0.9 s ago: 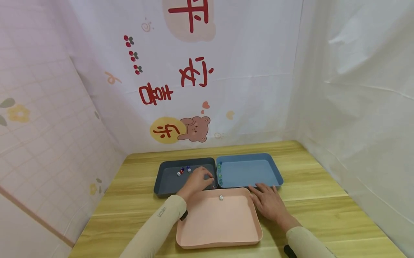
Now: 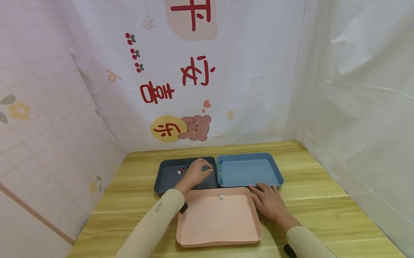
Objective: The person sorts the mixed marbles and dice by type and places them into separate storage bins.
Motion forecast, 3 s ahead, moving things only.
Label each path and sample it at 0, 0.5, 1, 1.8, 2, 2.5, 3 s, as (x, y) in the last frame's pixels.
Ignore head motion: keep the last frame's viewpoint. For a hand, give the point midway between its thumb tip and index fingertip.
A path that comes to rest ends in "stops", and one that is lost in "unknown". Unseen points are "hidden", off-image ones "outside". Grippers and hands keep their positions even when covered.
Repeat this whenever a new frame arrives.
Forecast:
white die: (221, 196) (222, 197) (222, 198) (224, 196) (219, 185) (197, 164) (186, 173)
left hand: (214, 173) (225, 192) (223, 201) (226, 197) (220, 187) (198, 167) (186, 168)

